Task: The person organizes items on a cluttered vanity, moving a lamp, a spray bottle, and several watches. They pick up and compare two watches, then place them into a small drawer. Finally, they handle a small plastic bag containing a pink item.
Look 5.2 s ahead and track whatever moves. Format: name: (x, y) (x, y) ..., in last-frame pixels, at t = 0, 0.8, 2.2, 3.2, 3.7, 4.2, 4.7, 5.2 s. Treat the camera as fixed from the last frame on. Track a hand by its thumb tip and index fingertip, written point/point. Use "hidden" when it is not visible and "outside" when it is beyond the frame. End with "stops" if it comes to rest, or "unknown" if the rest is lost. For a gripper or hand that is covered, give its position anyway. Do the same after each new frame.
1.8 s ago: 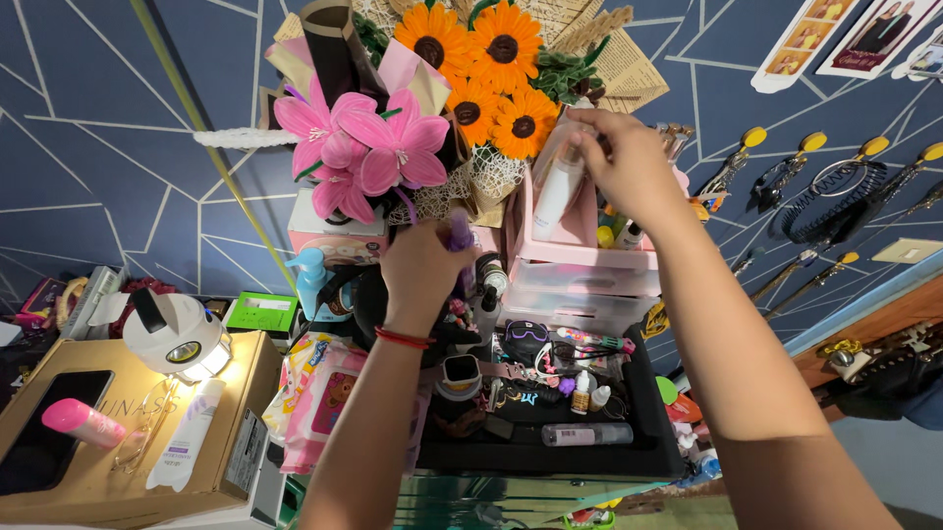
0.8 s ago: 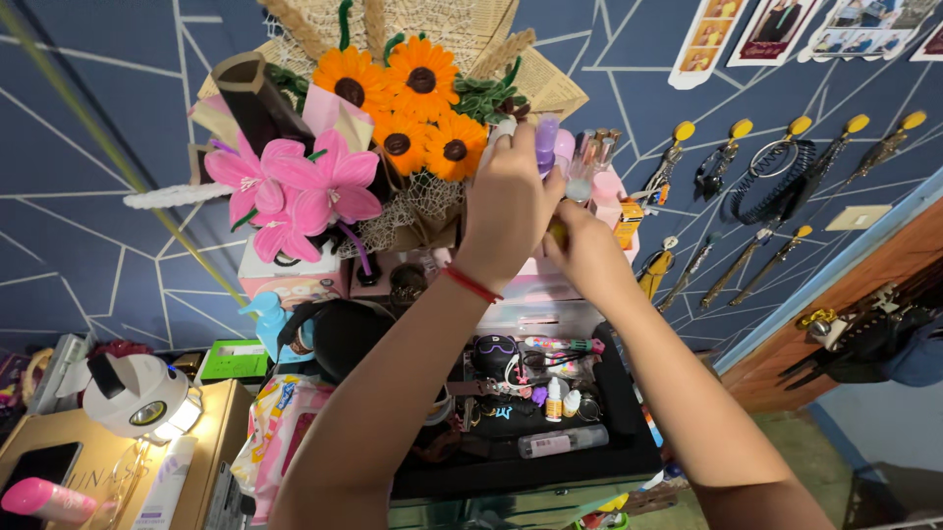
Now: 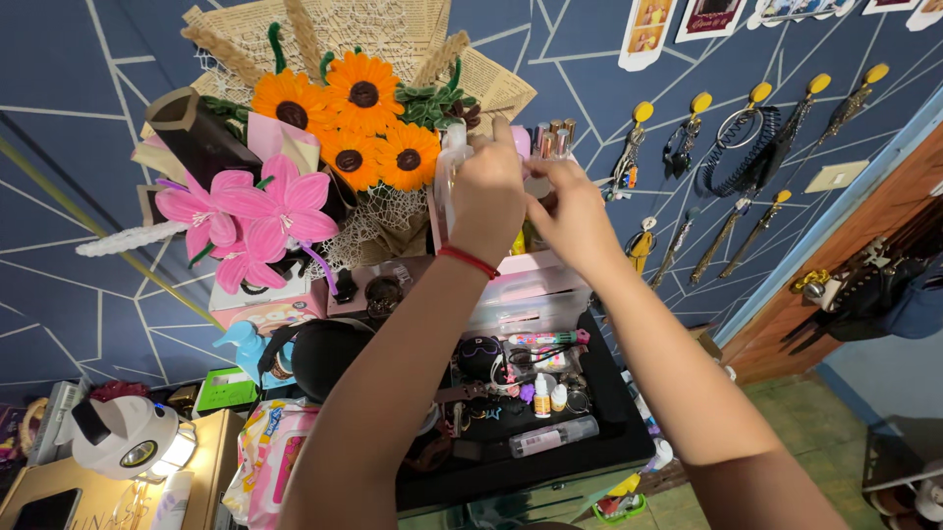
frosted white spray bottle: (455, 169) (463, 194) (430, 225) stops
purple spray bottle: hidden (496, 192) (469, 207) stops
left hand: (510, 177)/(499, 131) (480, 252)/(439, 201) (322, 460)/(279, 428) outside outside/(262, 523) outside/(318, 506) (398, 500)/(328, 467) (372, 499)/(308, 471)
right hand: (526, 199)/(531, 165) (494, 160)/(499, 134) (403, 441)/(397, 399) (547, 408)/(542, 385) (563, 444)/(560, 424) (584, 454)/(576, 429) (602, 434)/(603, 392) (606, 434)/(611, 386)

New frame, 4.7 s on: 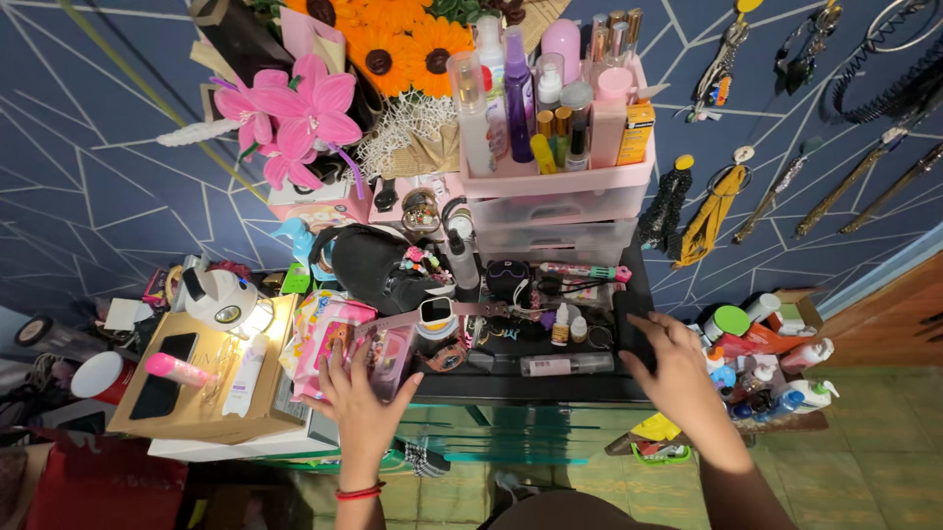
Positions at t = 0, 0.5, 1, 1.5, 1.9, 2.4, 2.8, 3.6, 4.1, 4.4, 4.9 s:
white LED lantern: (227, 303) (227, 303) (227, 303) (227, 303) (227, 303) (220, 298) (209, 290) outside outside outside outside
left hand: (419, 379)/(362, 342) (398, 374)/(346, 342) (334, 426)/(275, 410) (317, 436)/(261, 423) (236, 352)/(195, 351) (226, 278)/(194, 304) (196, 268)/(172, 287) outside outside outside outside
right hand: (623, 355)/(632, 315) (629, 357)/(645, 312) (551, 347)/(547, 308) (534, 348)/(527, 313) (532, 343)/(524, 317) (566, 354)/(562, 330) (570, 358)/(567, 332) (541, 351)/(535, 328) (608, 357)/(606, 330) (630, 354)/(631, 325) (622, 343)/(623, 315)

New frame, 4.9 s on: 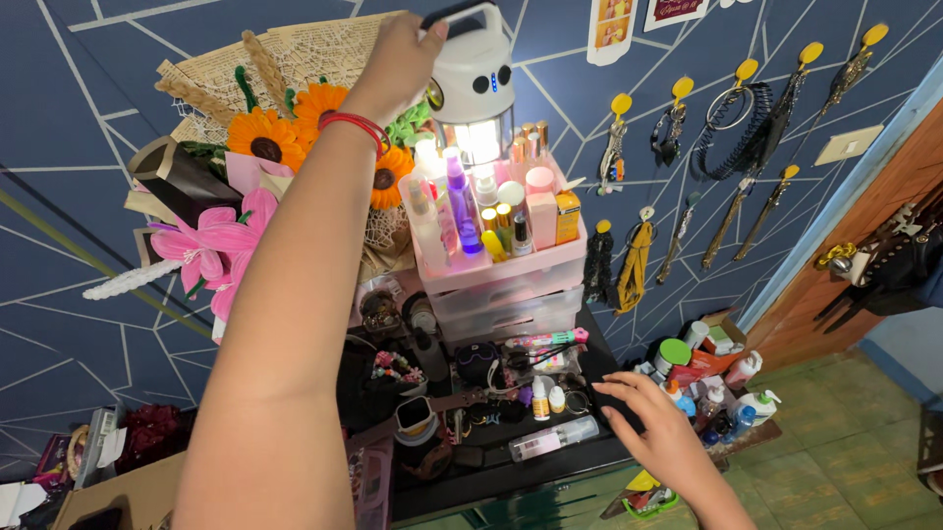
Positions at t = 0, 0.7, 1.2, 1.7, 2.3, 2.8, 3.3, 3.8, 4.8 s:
white LED lantern: (471, 82) (473, 88) (460, 90) (488, 150) stops
clear pink plastic kit box: (370, 483) (370, 483) (370, 483) (370, 483) (370, 483) (370, 483) (370, 483) (370, 483) (365, 527)
left hand: (441, 21)/(429, 35) (440, 41)/(424, 57) (419, 47)/(394, 47) (415, 228)/(379, 182) outside/(378, 515) outside outside outside outside
right hand: (607, 415)/(601, 387) (598, 414)/(591, 388) (597, 416)/(590, 390) (585, 425)/(576, 400) (521, 487)/(503, 469) (444, 479)/(428, 451) (356, 447)/(348, 380) (345, 449)/(327, 368) outside

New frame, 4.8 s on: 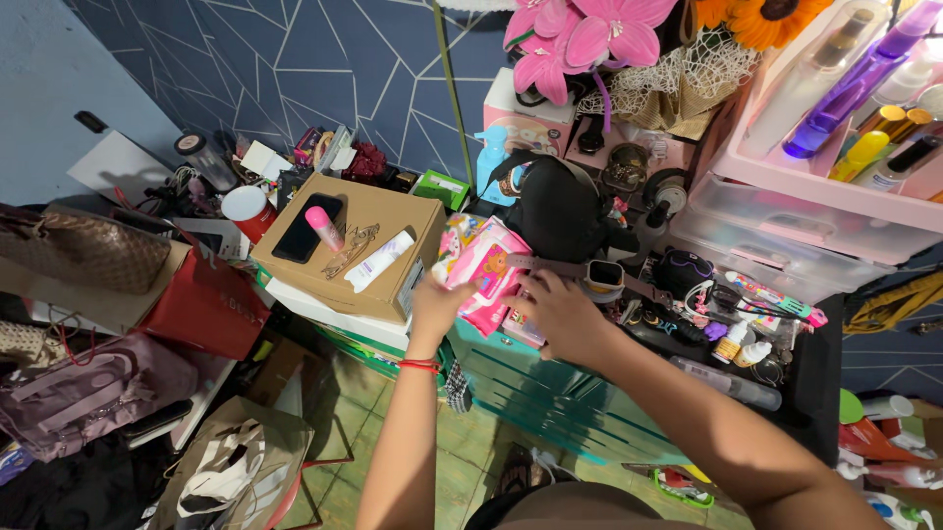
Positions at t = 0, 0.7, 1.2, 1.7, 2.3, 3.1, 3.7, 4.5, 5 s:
pink and patterned wipes packs: (483, 269) (403, 318) (365, 169) (379, 182) (380, 185) (382, 193) stops
clear pink plastic kit box: (528, 318) (493, 293) (488, 274) (486, 295) (464, 258) (361, 175) (391, 181) stops
black pouch with beaded charm: (560, 209) (560, 209) (560, 209) (560, 209) (560, 209) (560, 209) (556, 215) (551, 208) (511, 202)
left hand: (480, 285)/(457, 281) (387, 328)/(379, 308) (358, 178)/(342, 171) (376, 188)/(337, 168) (380, 200)/(358, 189) (351, 326)/(346, 323) (497, 272)/(473, 237) (604, 238)/(541, 173) (564, 229)/(509, 171)
right hand: (546, 359)/(505, 300) (503, 326)/(495, 266) (481, 299)/(488, 251) (482, 324)/(487, 269) (455, 276)/(464, 235) (365, 198)/(374, 155) (566, 213)/(585, 167) (592, 297)/(624, 255) (596, 300)/(619, 263)

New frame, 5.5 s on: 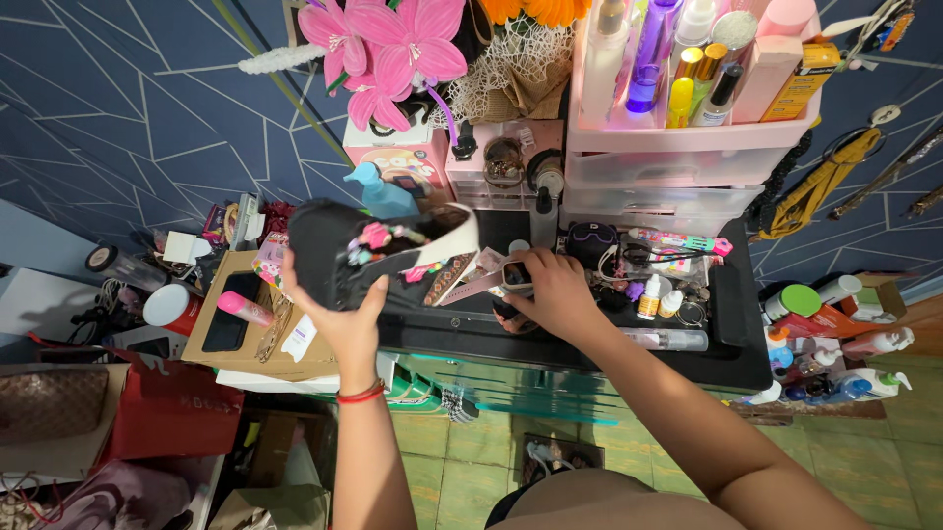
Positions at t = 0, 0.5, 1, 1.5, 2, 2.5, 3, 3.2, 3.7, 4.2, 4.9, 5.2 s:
black pouch with beaded charm: (358, 256) (299, 261) (371, 315) (307, 344) (102, 517) outside outside outside outside outside hidden hidden
light blue pump bottle: (383, 194) (383, 194) (383, 194) (392, 211) (387, 236) (478, 337) (425, 418) (386, 462) (279, 466) (164, 450) (289, 438) (346, 474)
left hand: (383, 278)/(288, 251) (324, 289)/(217, 273) (372, 350)/(291, 317) (297, 382)/(266, 362) outside/(125, 505) outside outside outside outside outside (160, 431)/(127, 410) (259, 462)/(270, 420)
right hand: (510, 302)/(515, 258) (499, 299)/(504, 245) (354, 214)/(333, 172) (376, 187)/(358, 169) (348, 191)/(343, 144) (448, 311)/(433, 255) (390, 423)/(371, 378) (351, 458)/(334, 426) (239, 475)/(221, 449) (119, 453)/(110, 428) (266, 436)/(272, 419) (327, 477)/(342, 451)

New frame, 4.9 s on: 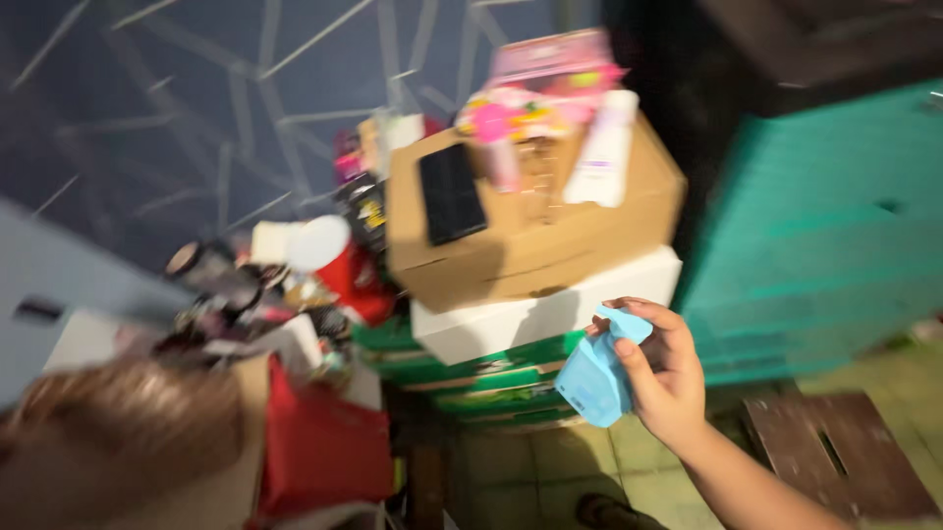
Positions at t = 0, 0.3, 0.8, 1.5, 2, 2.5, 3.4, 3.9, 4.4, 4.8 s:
light blue pump bottle: (600, 372) (749, 409) outside outside outside outside outside outside hidden hidden
white cosmetic tube: (603, 150) (603, 150) (717, 32) outside outside outside outside hidden hidden hidden
left hand: (314, 450)/(264, 427) (509, 448)/(500, 385) (762, 62)/(743, 41) outside outside outside outside outside outside outside
right hand: (620, 344)/(627, 309) (776, 384)/(788, 332) outside outside outside outside outside outside outside outside

